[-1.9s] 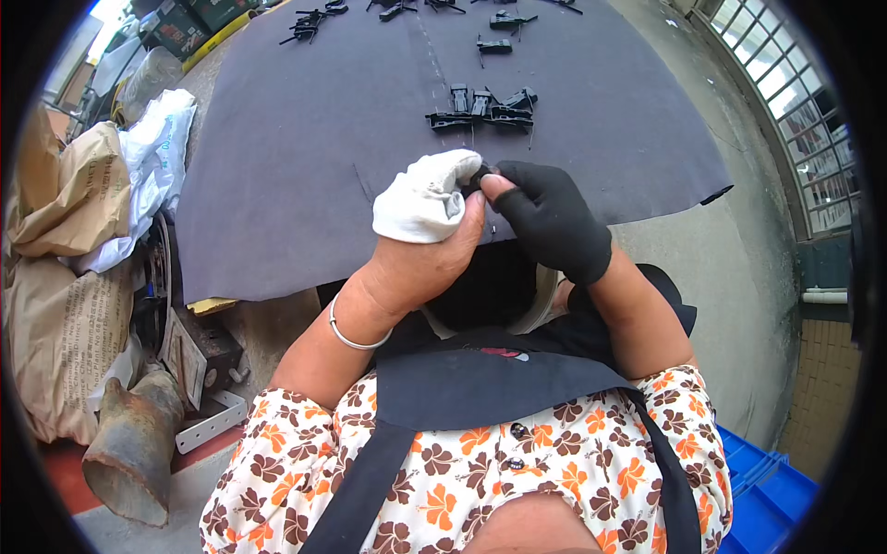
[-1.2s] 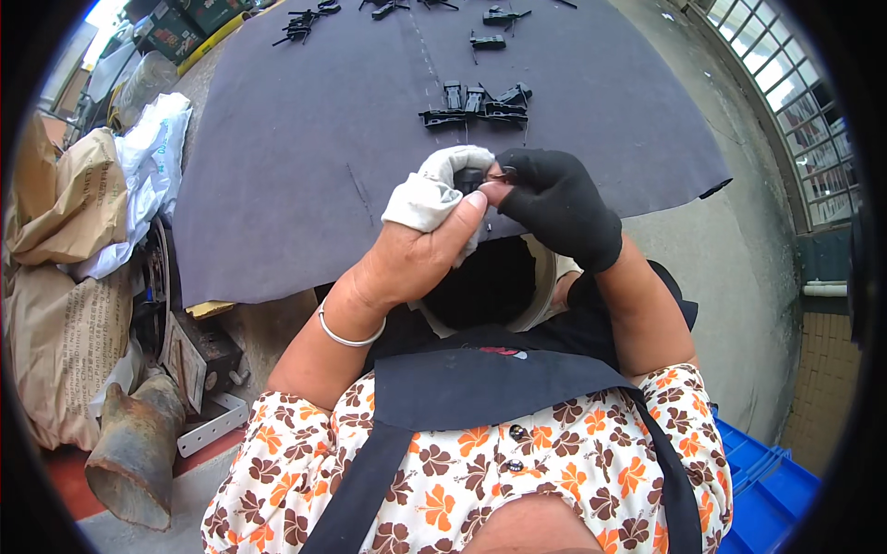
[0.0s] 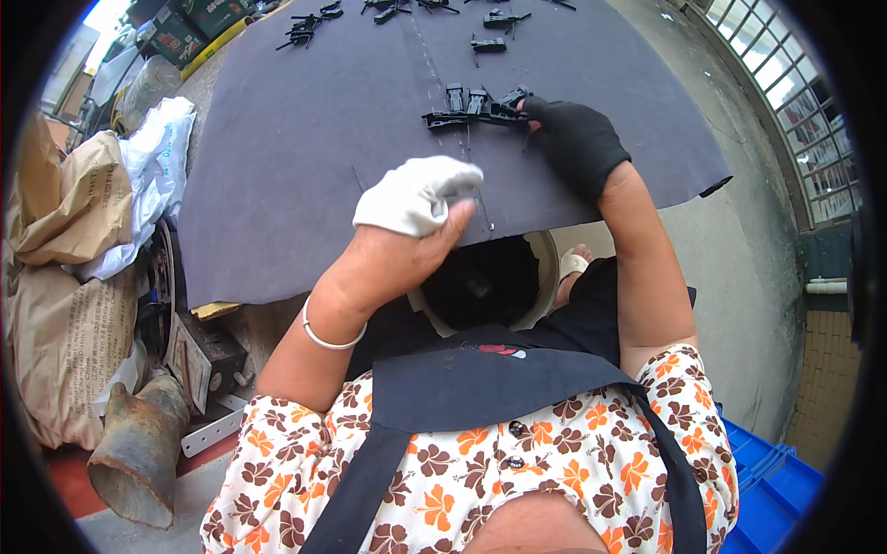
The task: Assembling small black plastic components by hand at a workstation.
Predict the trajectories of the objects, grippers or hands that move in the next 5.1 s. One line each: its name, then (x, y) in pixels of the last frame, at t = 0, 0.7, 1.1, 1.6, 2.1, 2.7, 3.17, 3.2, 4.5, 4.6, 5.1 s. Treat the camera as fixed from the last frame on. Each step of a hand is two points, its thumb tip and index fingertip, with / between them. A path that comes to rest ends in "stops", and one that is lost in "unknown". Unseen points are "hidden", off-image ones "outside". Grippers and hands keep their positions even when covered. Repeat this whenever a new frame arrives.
small metal trimming blade: hidden (513, 165) (502, 173) (501, 169) (487, 173) (502, 176) hidden hidden (484, 160) (486, 163) (507, 175)
black plastic clip: (513, 98) (474, 169) (486, 184) (482, 175) (470, 180) (466, 176) (467, 208) (463, 215) hidden hidden hidden
black plastic clip: (477, 102) (477, 102) (477, 102) (477, 102) (477, 102) (477, 102) (477, 102) (477, 102) (472, 169) (471, 173) (435, 154)
left hand: (469, 206)/(473, 182) (487, 161)/(478, 150) (482, 172)/(477, 162) (485, 199)/(487, 176) (473, 196)/(463, 162) (475, 198)/(487, 206) (471, 226)/(472, 204) (470, 230)/(470, 204) (474, 187)/(470, 156) (470, 185)/(469, 156) (449, 165)/(450, 141)
right hand: (536, 123)/(531, 109) (499, 182)/(503, 164) (490, 187)/(494, 172) (496, 171)/(502, 171) (483, 187)/(475, 187) (492, 197)/(492, 182) (487, 197)/(488, 199) (489, 199)/(494, 199) (484, 175)/(480, 181) (483, 178)/(476, 185) (502, 182)/(499, 168)

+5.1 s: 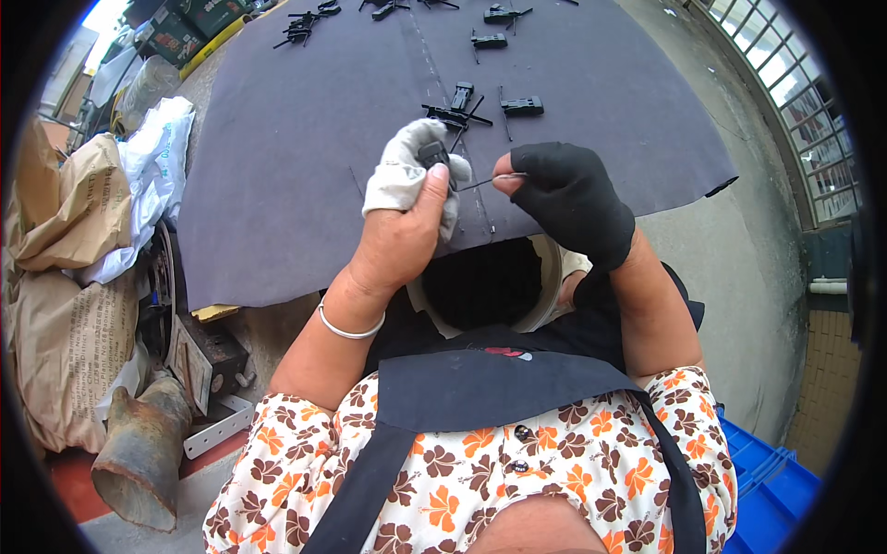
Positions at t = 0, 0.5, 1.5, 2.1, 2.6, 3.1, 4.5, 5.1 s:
small metal trimming blade: (510, 176) (492, 175) hidden (477, 180) (497, 187) (519, 196) (516, 180) (479, 178)
black plastic clip: (434, 157) (466, 181) (469, 184) (458, 186) hidden hidden hidden hidden
black plastic clip: (523, 107) (523, 107) (523, 107) (523, 107) (522, 110) (483, 195) (448, 165) (465, 184)
left hand: (450, 166)/(451, 142) (476, 192)/(483, 169) (475, 204)/(482, 184) (465, 203)/(481, 172) (476, 229)/(494, 210) (456, 150)/(488, 155) (455, 171)/(457, 149) (473, 204)/(479, 178)
right hand: (505, 184)/(502, 169) (488, 194)/(487, 197) (482, 192)/(475, 195) (479, 185)/(487, 215) (535, 118)/(538, 98) (515, 181)/(482, 175) (512, 190)/(504, 173) (479, 190)/(477, 191)

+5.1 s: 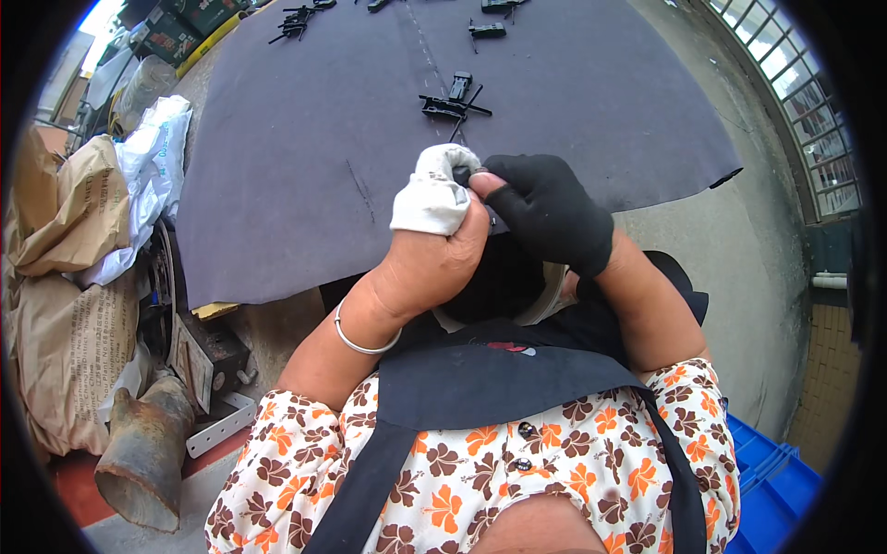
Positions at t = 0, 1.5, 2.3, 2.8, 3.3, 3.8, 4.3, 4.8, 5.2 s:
small metal trimming blade: (478, 169) (471, 148) (484, 156) (485, 157) (486, 157) (488, 158) (471, 146) (493, 173) (491, 153)
black plastic clip: (442, 108) (454, 164) (452, 165) (450, 202) hidden hidden hidden hidden hidden
black plastic clip: (460, 86) (460, 86) (460, 86) (460, 86) (451, 95) (457, 163) (454, 154) (415, 143) (453, 162)
left hand: (472, 196)/(477, 169) (460, 171)/(457, 140) (462, 180)/(475, 153) (453, 217)/(462, 195) (407, 149)/(422, 139) (456, 163)/(458, 142) (463, 173)/(460, 145) (433, 153)/(437, 130) (468, 182)/(480, 154)
right hand: (478, 182)/(476, 182) (472, 159)/(470, 163) (480, 173)/(479, 162) (467, 202)/(472, 202) (491, 134)/(494, 126) (467, 175)/(481, 157) (468, 162)/(466, 166) (485, 181)/(481, 163) (484, 176)/(483, 160)

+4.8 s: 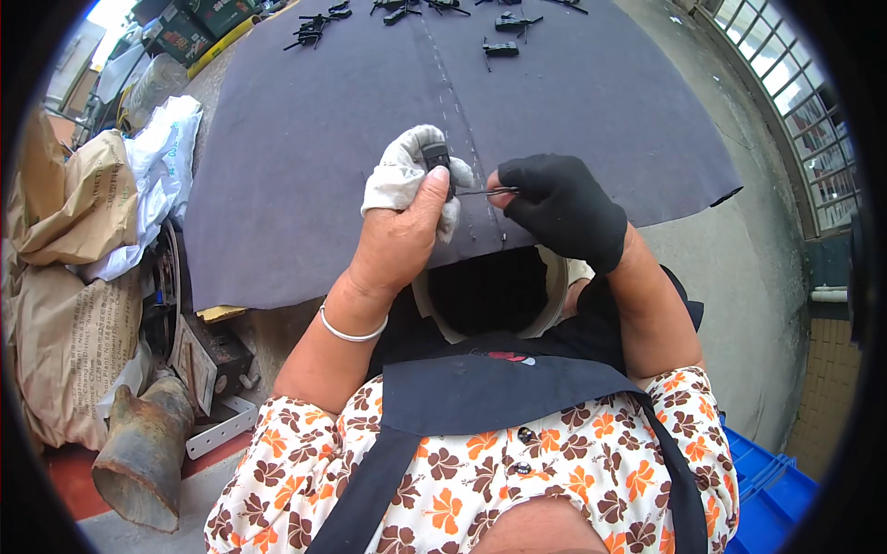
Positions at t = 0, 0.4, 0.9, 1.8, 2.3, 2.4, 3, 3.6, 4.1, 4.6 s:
small metal trimming blade: (503, 190) (503, 171) (506, 192) (512, 230) (543, 205) (539, 211) (531, 211) (532, 226) hidden hidden
black plastic clip: (437, 159) (472, 179) (477, 204) hidden hidden hidden hidden hidden hidden hidden
bunch of black plastic clips: (396, 10) (396, 10) (396, 10) (442, 9) (497, 84) stops
bunch of black plastic clips: (309, 30) (309, 30) (309, 30) (309, 30) (309, 30) (315, 31) (348, 36) (400, 134) stops
black plastic clip: (340, 12) (340, 12) (340, 12) (340, 12) (340, 12) (340, 12) (340, 12) (343, 12) (385, 31) (416, 109)
left hand: (448, 168)/(452, 146) (481, 198)/(493, 171) (481, 227)/(490, 204) outside/(417, 0) (418, 15)/(410, 5) (357, 11)/outside (360, 37)/(352, 35) (350, 19)/(333, 7) (386, 36)/(389, 29) (410, 108)/(410, 97)
right hand: (496, 197)/(493, 179) (496, 192)/(494, 177) (488, 206)/(486, 209) (510, 237)/(531, 234) (534, 211)/(546, 212) (530, 217)/(542, 215) (525, 213)/(536, 216) (527, 229)/(539, 223) (514, 212)/(525, 213) (496, 173)/(509, 173)

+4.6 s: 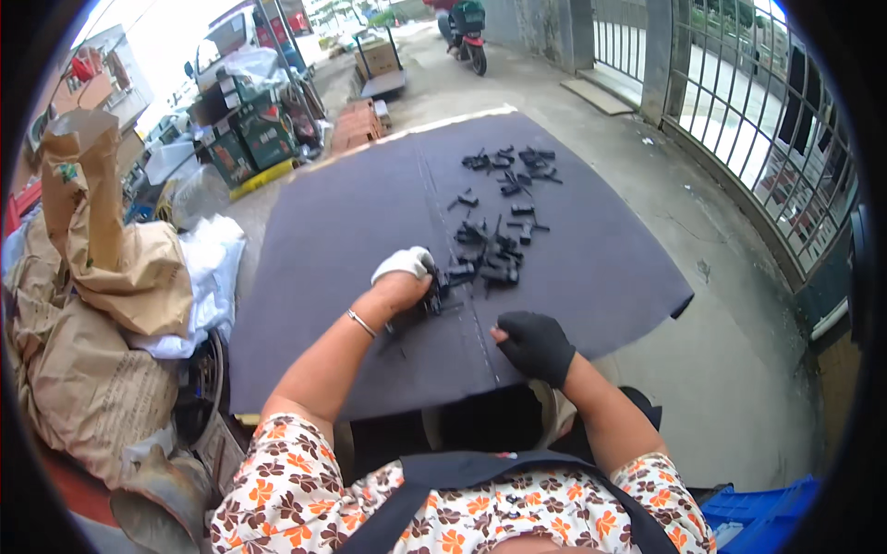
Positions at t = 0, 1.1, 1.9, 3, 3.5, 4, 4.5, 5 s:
small metal trimming blade: hidden hidden (466, 339) (482, 356) hidden hidden hidden (475, 343)
black plastic clip: (434, 277) (471, 351) (458, 344) (456, 359) (463, 383) hidden hidden hidden
black plastic clip: hidden hidden (440, 307) (440, 307) (440, 307) (457, 298) (457, 346) (463, 352)
left hand: (429, 276)/(429, 266) (478, 368)/(477, 331) (463, 356)/(463, 334) (462, 374)/(471, 356) (465, 393)/(474, 376) (475, 398)/(483, 389) (461, 347)/(455, 329) (465, 365)/(463, 340)
right hand: (494, 330)/(504, 329) (495, 347)/(483, 365) (471, 350)/(467, 353) (478, 369)/(477, 367) (473, 375)/(471, 376) (478, 322)/(478, 312) (480, 370)/(483, 364) (474, 354)/(472, 358)

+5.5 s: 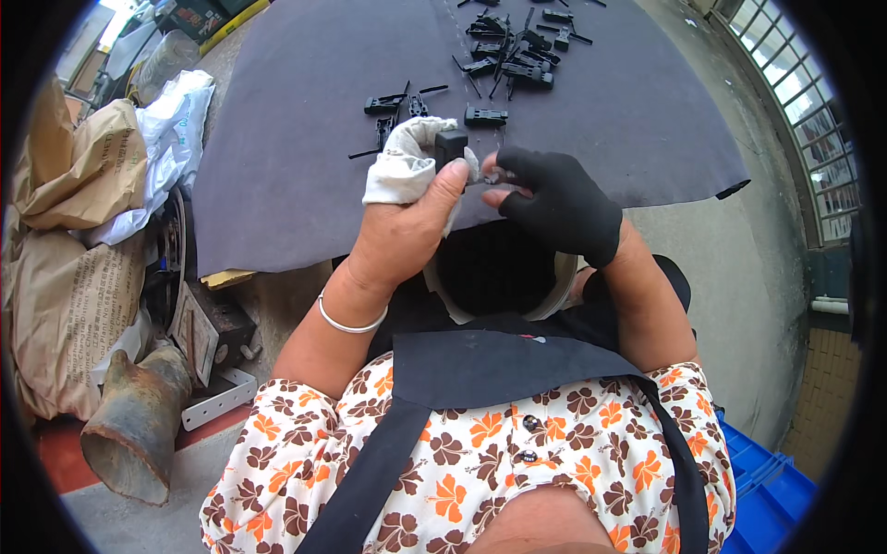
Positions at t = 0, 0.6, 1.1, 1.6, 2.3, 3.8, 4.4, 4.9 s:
small metal trimming blade: (495, 176) (504, 167) hidden hidden (500, 152) hidden (497, 178) (504, 149)
black plastic clip: (450, 148) (470, 171) (459, 184) hidden hidden hidden hidden hidden
black plastic clip: (485, 118) (485, 118) (485, 118) (489, 121) (472, 162) (480, 181) hidden hidden
black plastic clip: (384, 132) (384, 132) (384, 132) (384, 132) (384, 132) (384, 132) (405, 135) (489, 163)
left hand: (460, 167)/(452, 130) (483, 192)/(495, 177) (469, 203)/(475, 194) (463, 174)/(451, 143) (483, 181)/(478, 158) (487, 201)/(492, 191) (408, 142)/(404, 127) (492, 188)/(489, 157)
right hand: (496, 187)/(494, 173) (496, 185)/(493, 186) (469, 189)/(465, 194) (499, 138)/(500, 123) (490, 164)/(493, 174) (490, 186)/(485, 189) (488, 187)/(501, 178) (497, 159)/(494, 168)

